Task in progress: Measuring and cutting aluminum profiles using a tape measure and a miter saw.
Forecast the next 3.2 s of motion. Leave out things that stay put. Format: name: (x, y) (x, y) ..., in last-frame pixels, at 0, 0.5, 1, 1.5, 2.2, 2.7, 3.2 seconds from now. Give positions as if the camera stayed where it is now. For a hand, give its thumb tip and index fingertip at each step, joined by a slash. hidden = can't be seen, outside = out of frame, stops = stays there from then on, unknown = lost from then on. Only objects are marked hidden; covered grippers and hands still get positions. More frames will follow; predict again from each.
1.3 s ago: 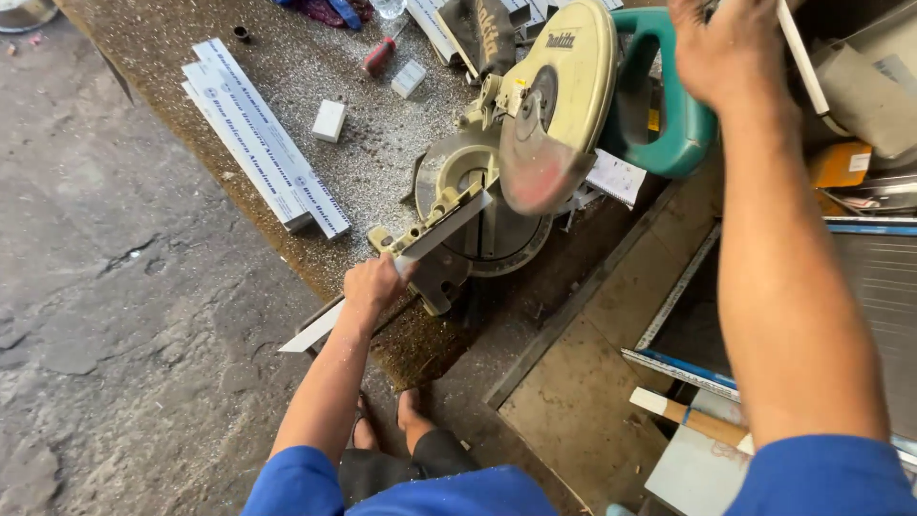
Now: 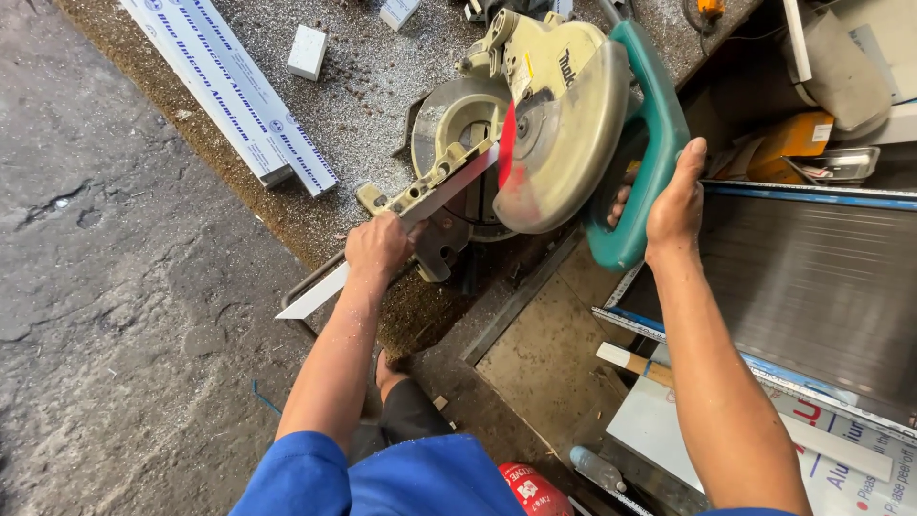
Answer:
mitered aluminum profile: (390, 232) (390, 233) (390, 233) (389, 232) (388, 232) (387, 231) (362, 346)
miter saw head with green handle: (585, 132) (584, 132) (576, 132) (568, 135) (554, 149) (549, 157) (621, 88)
left hand: (424, 227)/(394, 244) (422, 225)/(395, 245) (423, 225)/(396, 243) (422, 228)/(395, 243) (423, 230)/(397, 243) (423, 224)/(396, 242) (339, 360)/(320, 384)
right hand: (698, 141)/(623, 178) (694, 148)/(619, 183) (690, 153)/(616, 187) (681, 164)/(609, 193) (646, 198)/(583, 216) (613, 219)/(558, 231) (698, 137)/(732, 114)

